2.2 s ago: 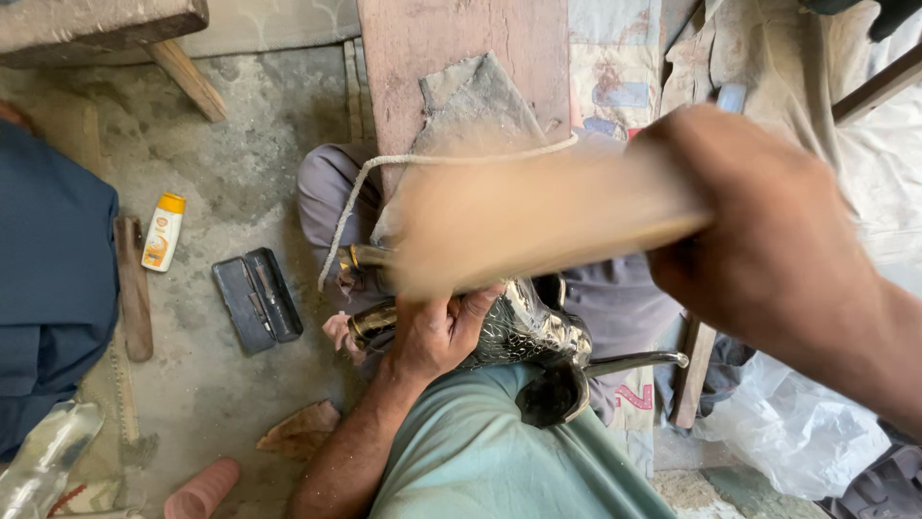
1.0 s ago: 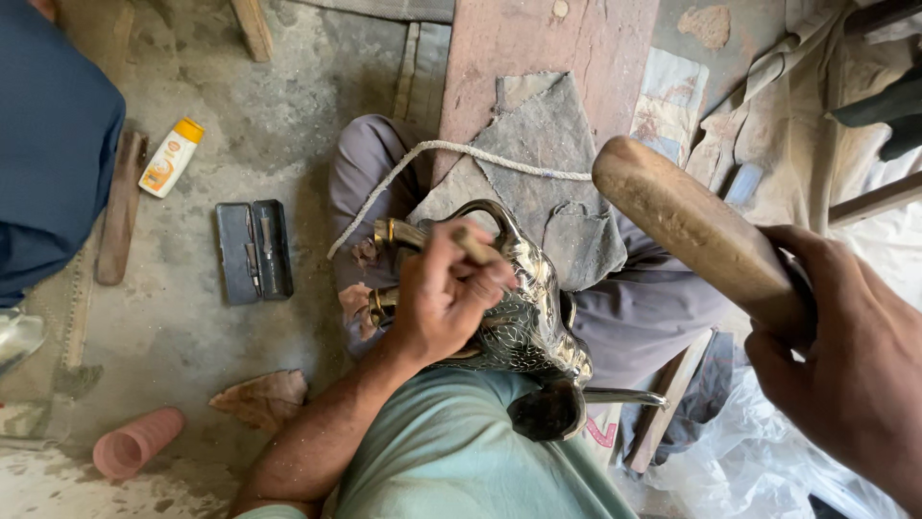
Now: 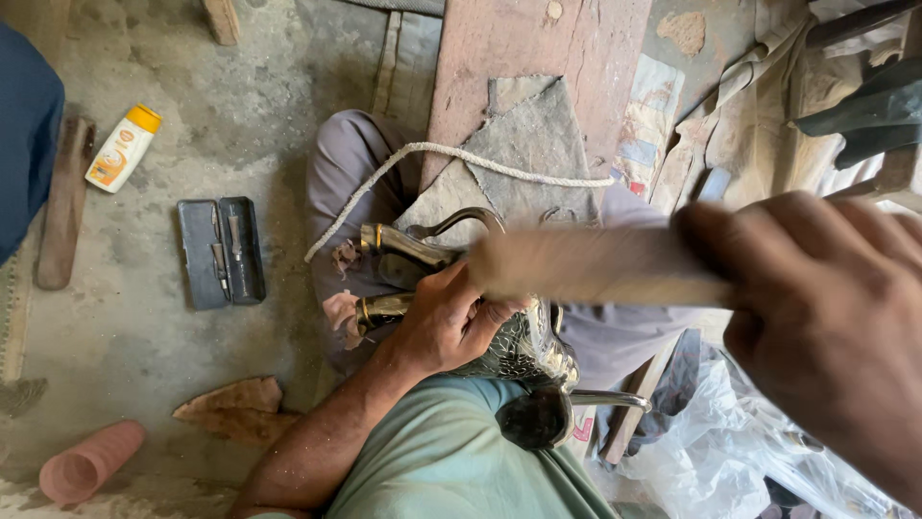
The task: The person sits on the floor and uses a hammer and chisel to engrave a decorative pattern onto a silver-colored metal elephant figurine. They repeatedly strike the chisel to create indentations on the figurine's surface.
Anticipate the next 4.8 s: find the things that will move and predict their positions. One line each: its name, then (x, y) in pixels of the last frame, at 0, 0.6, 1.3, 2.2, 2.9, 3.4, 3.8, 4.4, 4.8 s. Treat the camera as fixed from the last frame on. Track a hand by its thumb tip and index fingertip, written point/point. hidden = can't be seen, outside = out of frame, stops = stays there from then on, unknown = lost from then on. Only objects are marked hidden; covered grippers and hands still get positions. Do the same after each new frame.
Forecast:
wooden mallet stick: (612, 267) (622, 255) (776, 142) (593, 286) (635, 300) (600, 280) (613, 249) (603, 274) (592, 270)
small engraving chisel: hidden hidden (499, 287) hidden (483, 271) hidden hidden hidden hidden
left hand: (522, 306)/(514, 278) (523, 308)/(518, 271) (518, 306)/(511, 279) (520, 325)/(512, 286) (502, 288)/(500, 264) (519, 312)/(504, 288) (510, 311)/(502, 283) (509, 318)/(505, 283) (517, 322)/(514, 295)
right hand: (734, 275)/(699, 210) (709, 270)/(690, 195) (691, 233)/(687, 165) (701, 317)/(702, 243) (743, 316)/(727, 256) (729, 285)/(696, 210) (715, 278)/(689, 220) (706, 286)/(691, 220) (707, 285)/(678, 206)

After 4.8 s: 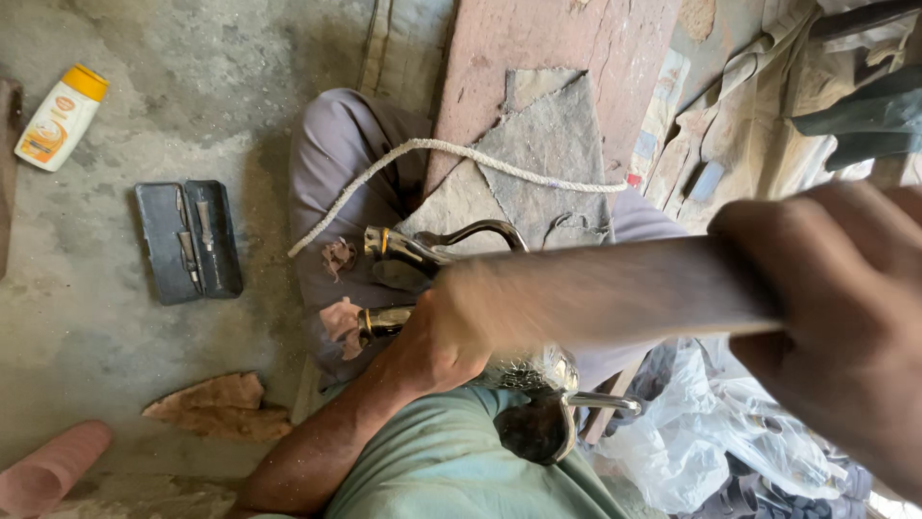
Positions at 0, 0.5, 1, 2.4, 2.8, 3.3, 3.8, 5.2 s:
wooden mallet stick: (612, 293) (611, 276) (701, 295) (765, 290) (755, 310) (657, 334) (820, 379) (589, 280)
small engraving chisel: hidden hidden (462, 258) (544, 300) (545, 305) (543, 312) (542, 319) hidden
left hand: (517, 329)/(516, 302) (510, 320)/(518, 306) (488, 275)/(487, 254) (545, 328)/(565, 295) (544, 330)/(570, 301) (544, 334)/(582, 303) (541, 341)/(559, 309) (506, 313)/(502, 279)
right hand: (733, 317)/(715, 235) (729, 300)/(719, 231) (746, 340)/(773, 274) (718, 377)/(769, 305) (734, 376)/(762, 299) (719, 369)/(743, 322) (724, 387)/(770, 323) (705, 319)/(711, 239)

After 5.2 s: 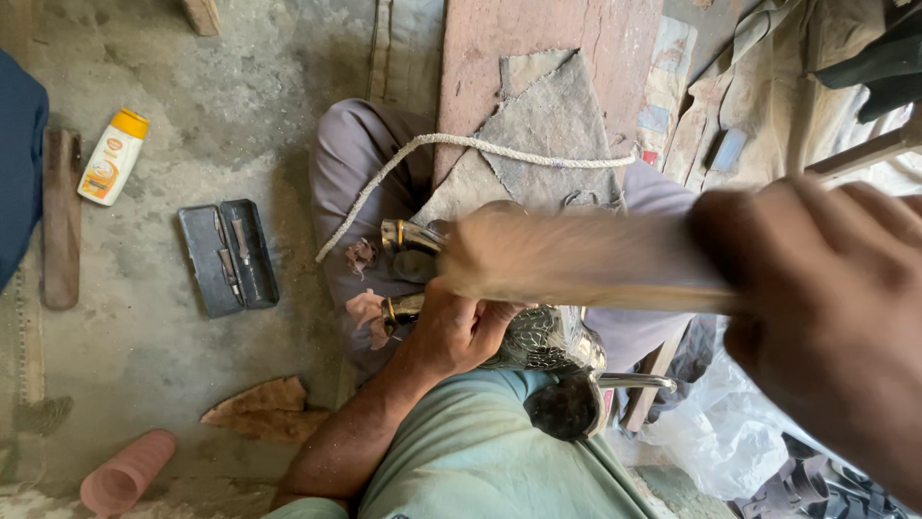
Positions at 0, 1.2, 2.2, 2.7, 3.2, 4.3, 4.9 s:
wooden mallet stick: (598, 262) (611, 277) (563, 307) (517, 389) (557, 298) (569, 370) (604, 359)
left hand: (524, 305)/(516, 271) (526, 306)/(512, 280) (519, 311)/(506, 283) (515, 311)/(510, 284) stops
right hand: (724, 290)/(718, 206) (738, 310)/(708, 239) (647, 297)/(636, 250) (633, 307)/(619, 257) (639, 284)/(645, 249) (709, 358)/(720, 248) (724, 299)/(715, 238)

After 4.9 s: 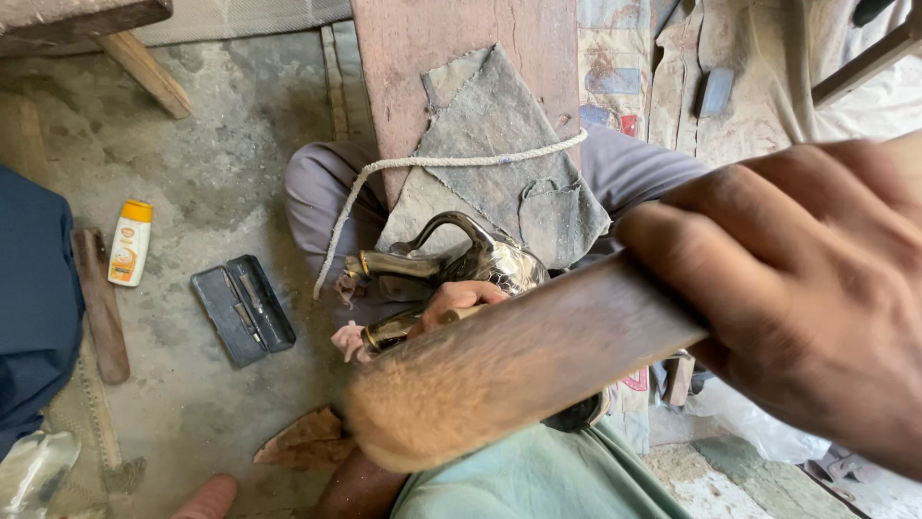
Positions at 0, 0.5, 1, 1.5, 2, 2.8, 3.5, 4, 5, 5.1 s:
wooden mallet stick: (540, 360) (538, 339) (586, 329) (700, 234) (696, 224) (750, 26) (593, 102) (631, 27) (581, 176) (574, 155)
small engraving chisel: (464, 313) (447, 306) (429, 299) (330, 321) (403, 296) (489, 227) (488, 226) (488, 229) (491, 248) (485, 239)
left hand: (498, 321)/(484, 296) (501, 320)/(483, 296) (467, 319)/(433, 298) (349, 319)/(325, 304) (439, 304)/(409, 275) (517, 242)/(486, 215) (514, 241)/(485, 215) (512, 244)/(484, 218) (513, 251)/(488, 230) (515, 252)/(491, 244)
right hand: (659, 278)/(625, 219) (662, 299)/(643, 231) (716, 314)/(693, 236) (665, 254)/(687, 240) (653, 260)/(678, 254) (698, 172)/(745, 67) (723, 128)/(678, 68) (733, 125)/(680, 61) (705, 157)/(670, 100) (707, 171)/(664, 122)

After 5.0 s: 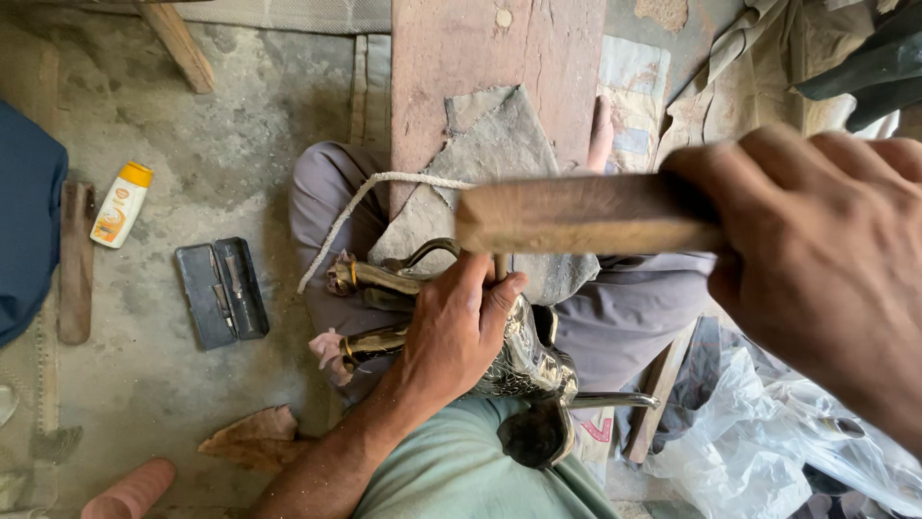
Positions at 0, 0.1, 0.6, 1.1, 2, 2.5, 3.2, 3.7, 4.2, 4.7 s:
wooden mallet stick: (598, 213) (594, 192) (600, 188) (622, 168) (596, 251) (588, 244) (573, 263) (582, 268) (590, 284) (584, 295)
small engraving chisel: (500, 268) (495, 258) (495, 263) (493, 273) (485, 286) (481, 292) hidden hidden hidden hidden
left hand: (521, 274)/(500, 250) (523, 276)/(500, 263) (522, 280)/(501, 265) (515, 288)/(501, 259) (511, 305)/(499, 285) (507, 303)/(499, 277) (497, 312)/(494, 287) (504, 313)/(492, 295) (507, 322)/(496, 292) (506, 326)/(498, 294)
right hand: (719, 216)/(694, 157) (718, 229)/(685, 176) (723, 224)/(687, 170) (712, 226)/(671, 174) (715, 248)/(682, 180) (735, 285)/(694, 212) (697, 256)/(644, 180) (706, 273)/(671, 188) (728, 294)/(689, 209) (727, 325)/(676, 225)

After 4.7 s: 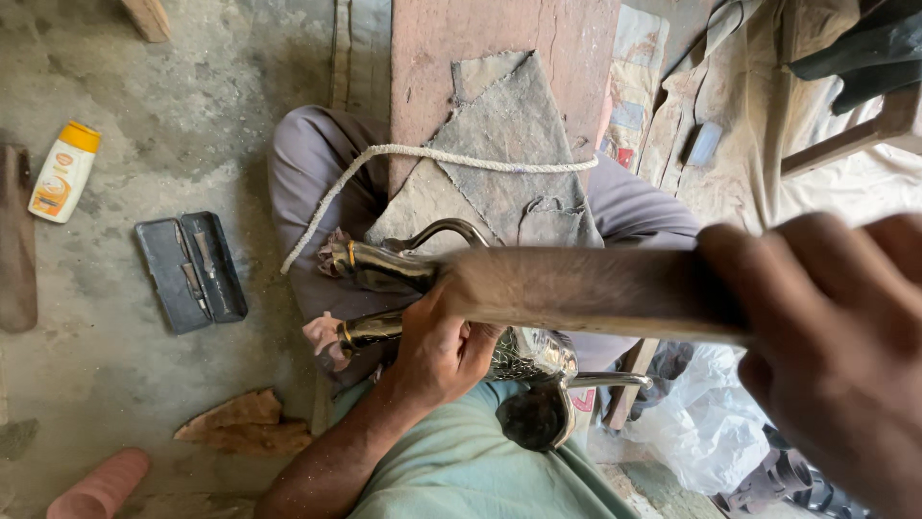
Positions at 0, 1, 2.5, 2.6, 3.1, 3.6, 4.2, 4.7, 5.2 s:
wooden mallet stick: (602, 291) (690, 233) (614, 274) (599, 282) (612, 280) (691, 285) (657, 180) (631, 162) (632, 138)
small engraving chisel: hidden (479, 290) hidden hidden hidden (437, 264) (487, 275) stops
left hand: (506, 317)/(499, 284) (510, 297)/(485, 274) (501, 312)/(490, 284) (499, 312)/(490, 298) (509, 317)/(498, 291) (475, 278)/(468, 249) (510, 302)/(501, 267) stops
right hand: (746, 322)/(706, 223) (750, 260)/(780, 175) (742, 302)/(711, 226) (746, 317)/(707, 231) (771, 323)/(717, 227) (780, 304)/(753, 242) (729, 244)/(692, 190) (719, 176)/(683, 122) (695, 163)/(701, 96)

